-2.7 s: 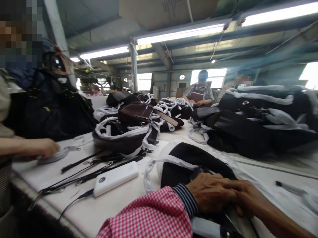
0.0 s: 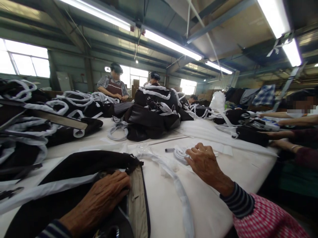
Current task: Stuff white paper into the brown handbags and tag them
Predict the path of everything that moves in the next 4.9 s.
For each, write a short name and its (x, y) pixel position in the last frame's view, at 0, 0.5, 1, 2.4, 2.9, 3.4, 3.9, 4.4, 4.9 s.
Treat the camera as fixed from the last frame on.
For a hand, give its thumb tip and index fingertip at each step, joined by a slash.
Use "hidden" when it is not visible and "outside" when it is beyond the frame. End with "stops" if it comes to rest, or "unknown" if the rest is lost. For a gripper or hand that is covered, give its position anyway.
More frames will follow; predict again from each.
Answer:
coiled white-wrapped strap with metal clasp: (181, 155) (181, 155) (181, 155) (181, 155) (181, 155) (175, 153) (188, 159) (174, 166) (175, 170)
dark brown handbag with tan trim: (89, 193) (99, 173) (99, 173) (98, 183) (93, 183) (93, 183) (93, 183) (95, 192) (95, 192)
left hand: (127, 189)/(128, 189) (147, 180)/(150, 170) (162, 172)/(160, 156) unknown
right hand: (186, 158)/(188, 160) (182, 164)/(179, 167) (202, 164)/(203, 167) (146, 182)/(141, 185) (148, 174)/(146, 176) (166, 146)/(167, 144) (180, 149)/(177, 147) (172, 184)/(164, 182) (172, 200)/(166, 192)

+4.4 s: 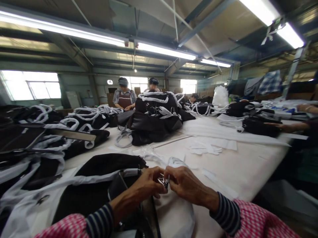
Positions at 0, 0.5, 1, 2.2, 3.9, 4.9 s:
dark brown handbag with tan trim: (104, 192) (104, 192) (104, 192) (104, 192) (108, 206) (107, 208)
left hand: (166, 191)/(168, 178) (163, 190)/(161, 190) (161, 196)/(162, 189) (159, 188)/(157, 194) (142, 192)/(138, 196) (140, 193)/(137, 194)
right hand: (173, 182)/(166, 180) (174, 196)/(169, 189) (170, 203)/(165, 192) (160, 195)/(159, 191) (154, 192)/(153, 192) (156, 193)/(155, 194)

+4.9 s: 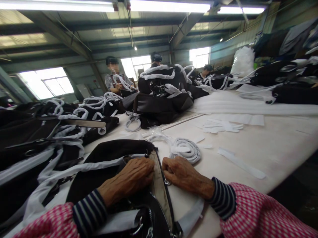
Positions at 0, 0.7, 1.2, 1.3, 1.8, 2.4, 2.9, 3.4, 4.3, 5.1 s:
dark brown handbag with tan trim: (122, 186) (121, 193) (122, 195) (121, 195) (123, 193) (122, 195) (122, 194) (122, 191) stops
left hand: (151, 173)/(149, 174) (149, 170)/(146, 173) (147, 171)/(144, 174) (147, 172)/(144, 174) (147, 172)/(145, 174) (150, 174)/(152, 176) (150, 173)/(150, 177) (146, 155)/(146, 161) (149, 158)/(148, 155) (149, 161)/(150, 162)
right hand: (167, 173)/(166, 174) (165, 179)/(168, 180) (162, 179)/(164, 179) (162, 180)/(164, 179) (160, 179)/(162, 180) (159, 179)/(160, 180) (159, 178)/(161, 179) (153, 168)/(156, 173) (149, 153)/(152, 156) (146, 159)/(150, 162)

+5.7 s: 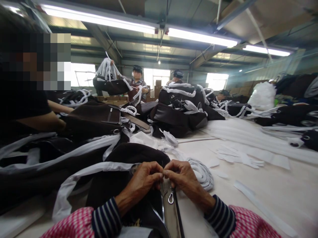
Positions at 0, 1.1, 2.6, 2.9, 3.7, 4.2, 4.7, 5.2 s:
coiled white-wrapped strap with metal clasp: (200, 175) (200, 174) (200, 175) (200, 175) (203, 173) (206, 176) (195, 175) (192, 172)
dark brown handbag with tan trim: (130, 195) (130, 195) (130, 195) (130, 195) (130, 195) (130, 195) (123, 203) (127, 201)
left hand: (164, 176)/(165, 178) (165, 170)/(164, 176) (166, 173)/(163, 178) (166, 172)/(162, 178) (170, 173)/(165, 182) (160, 175)/(158, 182) (141, 186)/(137, 189) (156, 189)/(165, 192)
right hand: (162, 171)/(164, 175) (165, 169)/(166, 173) (164, 171)/(167, 176) (163, 171)/(166, 176) (167, 163)/(168, 173) (169, 164)/(171, 173) (191, 181)/(187, 170) (186, 184)/(185, 164)

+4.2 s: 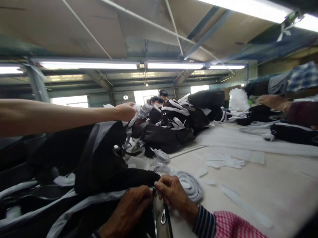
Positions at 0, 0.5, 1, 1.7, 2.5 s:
coiled white-wrapped strap with metal clasp: (188, 186) (183, 188) (181, 186) (185, 178) (160, 190)
dark brown handbag with tan trim: (122, 206) (114, 237) (118, 234) hidden (112, 237)
left hand: (150, 197)/(149, 204) (132, 212)/(128, 216) (146, 212)/(156, 214) unknown
right hand: (154, 182)/(159, 191) (179, 195)/(175, 185) (177, 200)/(174, 179) (181, 188)/(179, 166) (160, 211)/(154, 179)

